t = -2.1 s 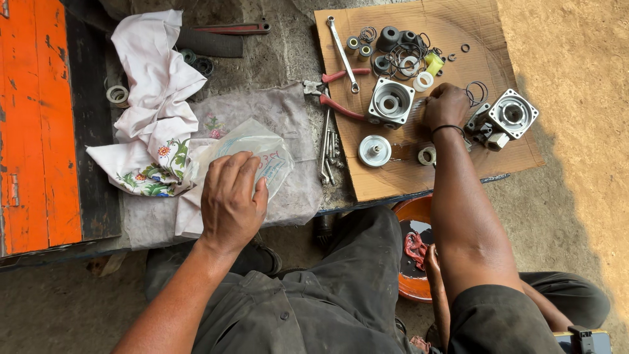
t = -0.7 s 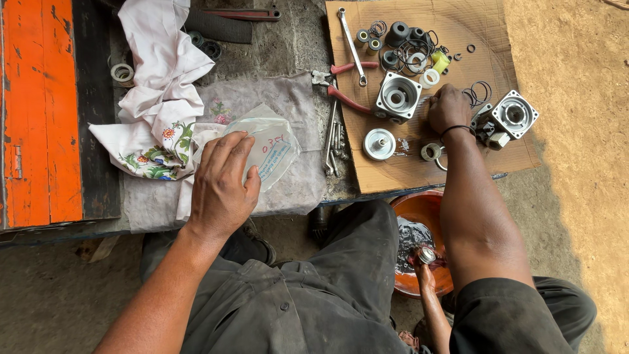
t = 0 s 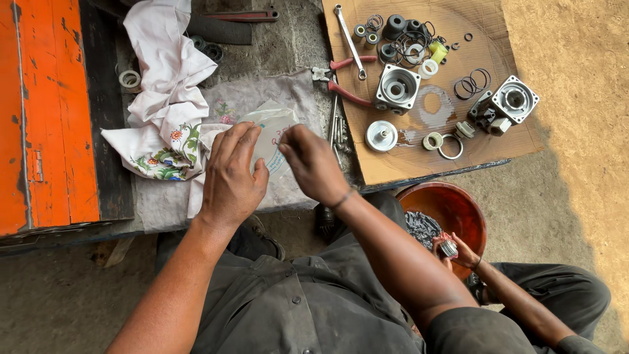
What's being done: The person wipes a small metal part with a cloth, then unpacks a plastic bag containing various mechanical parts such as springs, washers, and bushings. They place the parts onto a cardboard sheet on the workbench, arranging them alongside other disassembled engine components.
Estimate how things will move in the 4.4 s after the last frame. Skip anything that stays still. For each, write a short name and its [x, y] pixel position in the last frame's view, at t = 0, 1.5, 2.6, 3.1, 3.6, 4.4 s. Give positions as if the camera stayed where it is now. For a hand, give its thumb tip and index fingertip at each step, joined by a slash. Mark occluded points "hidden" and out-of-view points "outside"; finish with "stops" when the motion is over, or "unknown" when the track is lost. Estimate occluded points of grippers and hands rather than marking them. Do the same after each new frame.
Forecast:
clear plastic bag: [267, 143] [266, 150] [265, 155] [270, 152] stops
white plastic ring bushing: [429, 68] [431, 105] stops
yellow plastic bushing: [438, 56] [438, 56] [448, 84] stops
left hand: [259, 162]/[256, 128] [293, 170]/[290, 139] [297, 179]/[293, 148] stops
right hand: [283, 148]/[290, 145] [426, 112]/[431, 108] [447, 87]/[448, 71] [451, 73]/[444, 55] [451, 73]/[451, 59] [450, 66]/[443, 63]

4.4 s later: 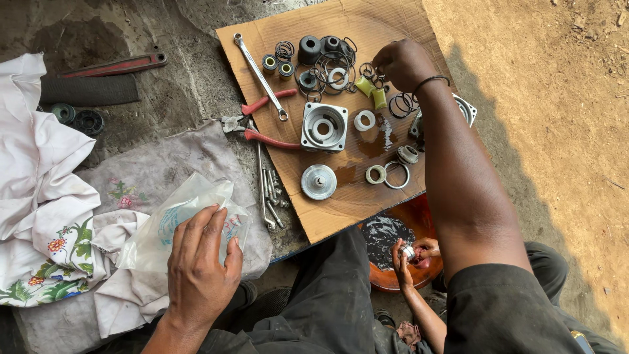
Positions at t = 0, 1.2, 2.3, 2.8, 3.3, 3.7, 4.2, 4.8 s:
clear plastic bag: [188, 220] [187, 223] [202, 211] [199, 212] [205, 212] [208, 221] [210, 217] [211, 215]
square aluminium housing with round bore: [323, 128] [323, 128] [323, 128] [323, 128] [323, 128] [323, 128] [327, 123] [361, 119]
left hand: [234, 241]/[222, 210] [226, 246]/[212, 215] [221, 237]/[205, 206] [208, 245]/[191, 210] [186, 242]/[181, 209] [203, 236]/[207, 209] [221, 237]/[218, 212] [230, 237]/[225, 212]
right hand: [382, 65]/[374, 63] [381, 61]/[377, 61] [326, 133]/[326, 132] [240, 208]/[231, 199] [248, 242]/[225, 212] [291, 179]/[293, 144] [331, 151]/[332, 89] [355, 148]/[370, 88]

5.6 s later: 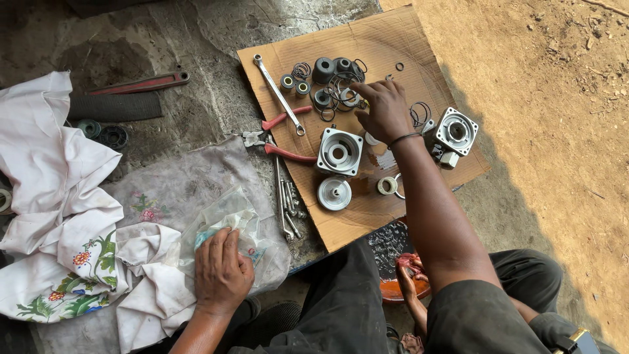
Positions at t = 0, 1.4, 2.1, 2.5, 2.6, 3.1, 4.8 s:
right hand: [357, 113]/[354, 84] [385, 103]/[392, 87] [396, 94]/[394, 89] [405, 87]/[396, 87] [404, 88]/[395, 86] [383, 101]/[377, 92] unknown

